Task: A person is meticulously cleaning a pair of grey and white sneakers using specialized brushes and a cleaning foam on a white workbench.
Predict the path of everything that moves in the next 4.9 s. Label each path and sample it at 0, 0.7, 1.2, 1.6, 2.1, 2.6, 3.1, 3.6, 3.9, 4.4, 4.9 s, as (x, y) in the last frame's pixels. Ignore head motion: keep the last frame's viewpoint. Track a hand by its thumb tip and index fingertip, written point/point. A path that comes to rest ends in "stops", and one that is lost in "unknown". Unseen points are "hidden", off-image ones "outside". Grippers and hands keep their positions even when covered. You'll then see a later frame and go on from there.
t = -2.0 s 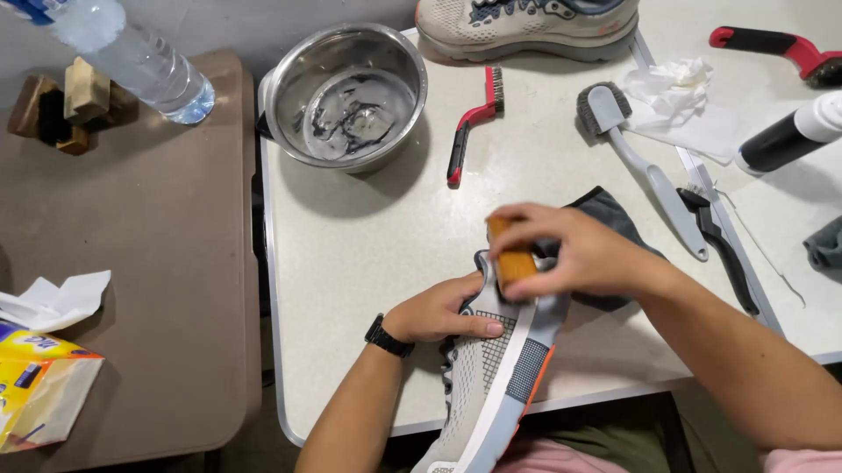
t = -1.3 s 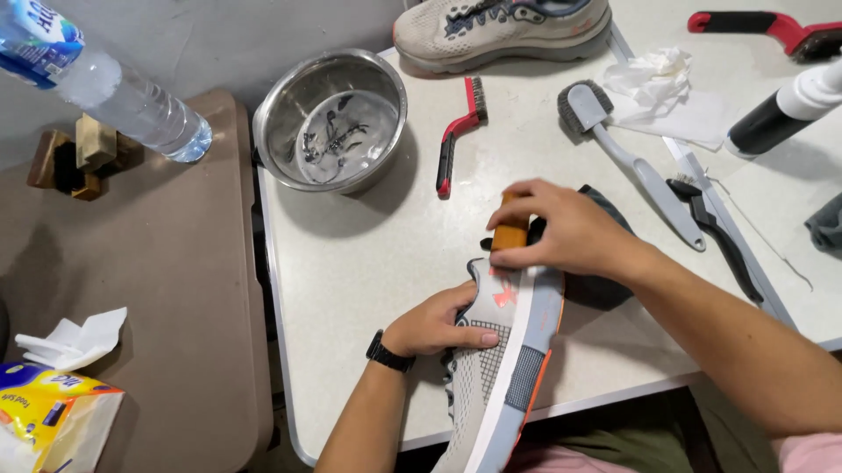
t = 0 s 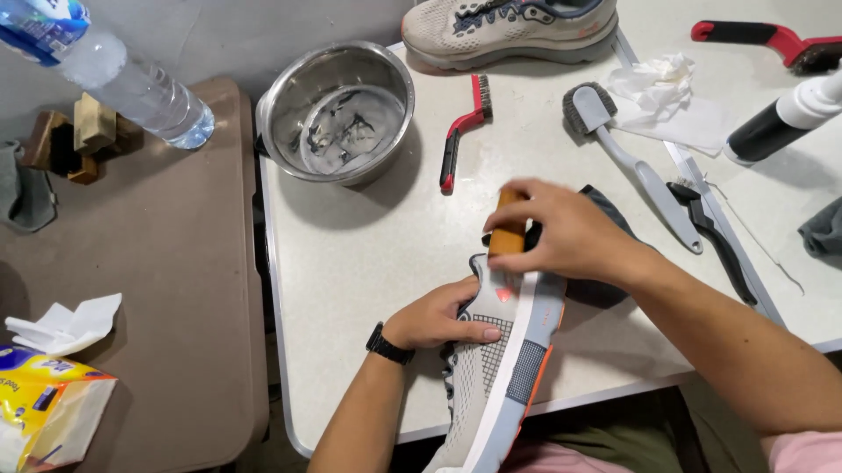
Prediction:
grey and white sneaker with orange logo: (503, 371) (501, 372) (501, 371) (496, 373) (498, 373) (497, 373) (498, 368) (499, 372) (502, 370) (490, 390) (477, 396)
wooden block brush with black bristles: (508, 226) (506, 222) (499, 251) (506, 267) (509, 257) (516, 258) (526, 225) (525, 222) (513, 238) (494, 291) (494, 328)
left hand: (495, 338)/(506, 312) (495, 340)/(504, 314) (496, 339)/(507, 310) (495, 340)/(506, 310) (490, 342)/(504, 309) (493, 343)/(505, 310) (498, 341)/(504, 311) (496, 342)/(504, 312) (496, 345)/(505, 313) (493, 355)/(514, 303) (474, 369)/(509, 288)
right hand: (495, 271)/(489, 228) (491, 266)/(490, 226) (492, 297)/(474, 253) (508, 311)/(481, 268) (494, 289)/(482, 243) (505, 287)/(493, 242) (506, 269)/(510, 225) (508, 249)/(509, 211) (494, 266)/(496, 226) (480, 349)/(468, 294) (488, 398)/(466, 336)

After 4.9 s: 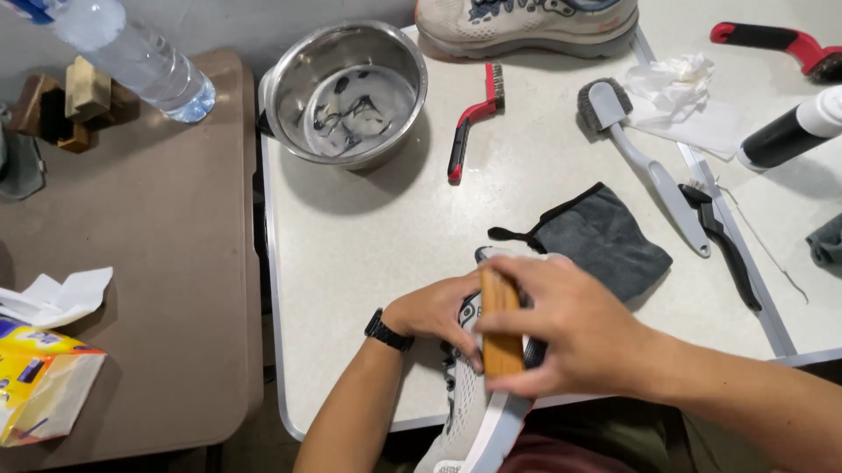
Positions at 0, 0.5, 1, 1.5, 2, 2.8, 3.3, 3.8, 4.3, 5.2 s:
grey and white sneaker with orange logo: (479, 392) (494, 369) (489, 371) (493, 334) (485, 398) (484, 375) (486, 371) (490, 372) (492, 384) (489, 361)
wooden block brush with black bristles: (503, 323) (533, 239) (501, 285) (479, 431) (463, 345) (470, 287) (491, 280) (465, 257) (445, 346) (526, 273)
left hand: (478, 364)/(516, 285) (488, 315)/(508, 304) (486, 323)/(513, 293) (481, 315)/(491, 309) (483, 321)/(513, 285) (479, 320)/(509, 282) (482, 318)/(506, 302) (481, 314)/(504, 292) (481, 314)/(502, 287) (478, 324)/(506, 299)
right hand: (493, 394)/(474, 330) (511, 279)/(516, 235) (478, 340)/(466, 281) outside/(458, 453) (459, 405)/(443, 356) (455, 337)/(447, 292) (483, 342)/(465, 288) (443, 308)/(446, 260) (438, 406)/(420, 360) (523, 323)/(504, 270)

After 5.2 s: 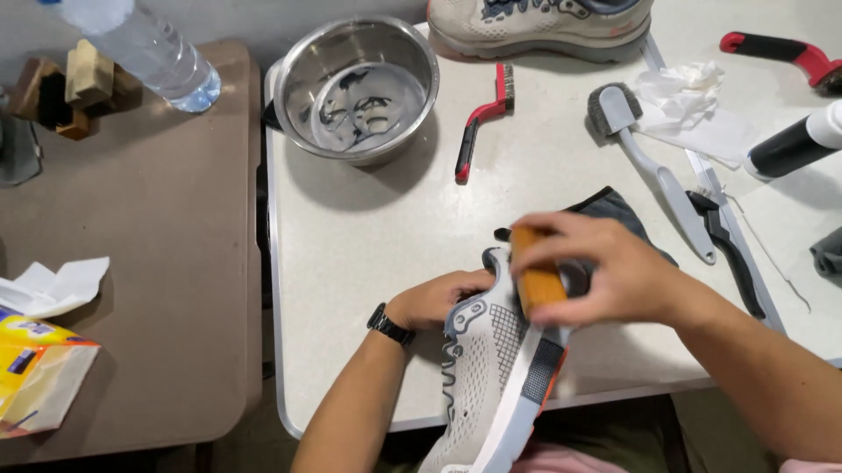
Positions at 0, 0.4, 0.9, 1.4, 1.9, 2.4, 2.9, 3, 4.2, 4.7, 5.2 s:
grey and white sneaker with orange logo: (493, 361) (493, 369) (504, 358) (506, 356) (527, 320) (462, 291) (559, 378) (588, 446) (528, 408) (530, 401) (497, 352)
wooden block brush with black bristles: (537, 273) (539, 311) (549, 241) (570, 226) (595, 244) (625, 273) (765, 371) (761, 426) (686, 395) (676, 353) (662, 315)
left hand: (484, 323)/(512, 299) (485, 320)/(512, 298) (488, 320)/(516, 298) (466, 266)/(503, 291) (495, 296)/(479, 238) (282, 372)/(372, 261) (409, 469)/(565, 335) outside/(619, 433) (528, 417)/(634, 362) (561, 396)/(643, 374) (592, 314)/(594, 358)
right hand: (532, 324)/(515, 270) (539, 368)/(516, 311) (531, 267)/(529, 227) (575, 231)/(568, 202) (626, 255)/(600, 226) (656, 288)/(624, 252) outside/(772, 386) outside/(746, 436) outside/(655, 406) (647, 436)/(641, 348) (629, 364)/(644, 316)

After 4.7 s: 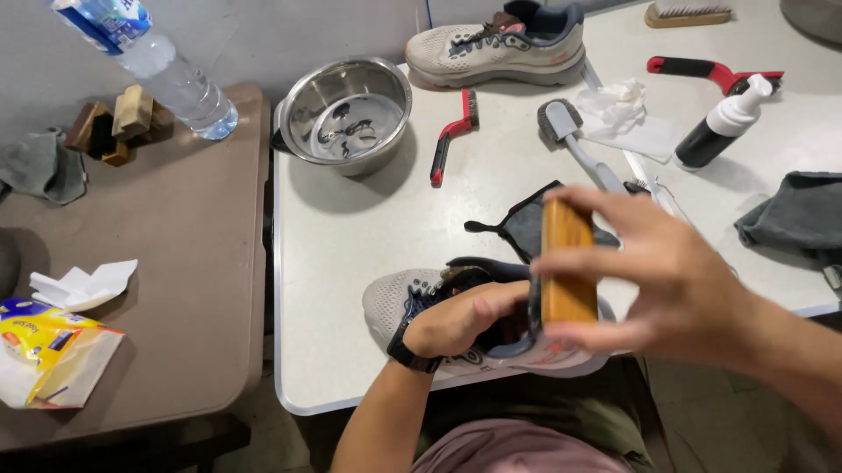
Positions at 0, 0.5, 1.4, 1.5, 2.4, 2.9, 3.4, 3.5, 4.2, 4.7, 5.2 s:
grey and white sneaker with orange logo: (467, 326) (455, 311) (447, 307) (450, 309) (451, 311) (450, 309) (453, 310) (458, 312) (459, 320) stops
wooden block brush with black bristles: (566, 269) (584, 260) (589, 289) (552, 358) (602, 293) (574, 249) (531, 299) (557, 237) (553, 229) (543, 228) (535, 225)
left hand: (478, 303)/(564, 310) (523, 266)/(542, 319) (526, 249)/(554, 301) (527, 250)/(552, 299) (509, 221)/(544, 278) (464, 193)/(511, 248) (468, 200)/(495, 242) (473, 203)/(507, 245) (491, 219)/(511, 249) (495, 219)/(514, 246) (500, 242)/(507, 252)
right hand: (553, 340)/(539, 267) (559, 308)/(563, 264) (537, 352)/(555, 314) (529, 404)/(530, 370) (575, 346)/(597, 293) (537, 283)/(560, 242) (504, 348)/(509, 305) (528, 271)/(551, 231) (528, 269)/(549, 230) (520, 272)/(538, 232) (512, 286)/(512, 237)

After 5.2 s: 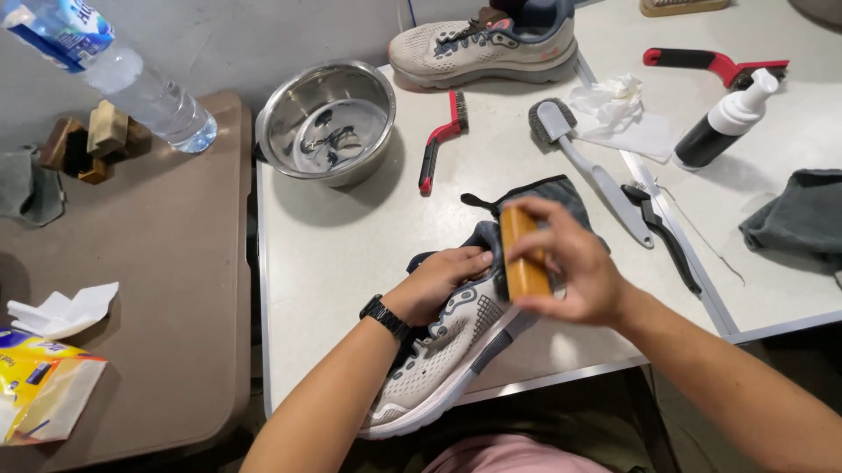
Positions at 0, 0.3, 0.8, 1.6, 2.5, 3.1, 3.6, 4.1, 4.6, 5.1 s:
grey and white sneaker with orange logo: (450, 342) (454, 338) (453, 339) (451, 323) (457, 323) (446, 324) (442, 317) (430, 320) (446, 317) (460, 327)
wooden block brush with black bristles: (522, 256) (517, 258) (535, 261) (597, 280) (611, 294) (623, 306) (623, 306) (623, 306) (623, 306) (629, 279)
small dark grey cloth with loop: (550, 200) (550, 200) (550, 200) (550, 200) (550, 200) (487, 219) (499, 335) (450, 275) (569, 196) (538, 234)
left hand: (493, 254)/(501, 263) (491, 259)/(498, 263) (490, 258)/(499, 262) (477, 241)/(485, 248) (473, 242)/(483, 243) (468, 240)/(476, 238) (461, 236)/(464, 235) (451, 237)/(454, 232) (457, 246)/(470, 233) (484, 262)/(497, 247)
right hand: (504, 307)/(503, 255) (515, 275)/(512, 226) (532, 312)/(533, 259) (600, 328)/(612, 252) (554, 260)/(585, 193) (530, 241)/(494, 213) (540, 318)/(486, 298) (487, 305)/(442, 275) (602, 229)/(575, 170) (622, 321)/(639, 214)

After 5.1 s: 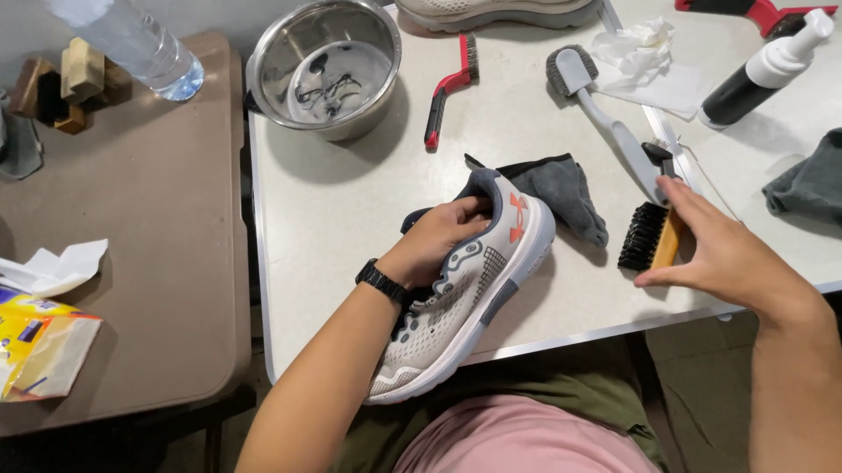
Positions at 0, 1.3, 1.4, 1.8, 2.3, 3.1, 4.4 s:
grey and white sneaker with orange logo: (467, 289) (470, 297) (471, 297) (467, 302) (461, 293) (450, 298) (440, 292)
wooden block brush with black bristles: (653, 239) (329, 48) (319, 63) (315, 92) (307, 33) (508, 276) (486, 242)
right hand: (634, 285)/(660, 174) (332, 83)/(356, 25) (333, 88)/(365, 64) (335, 105)/(356, 87) (374, 71)/(356, 3) (497, 359)/(489, 239) (463, 305)/(465, 244)

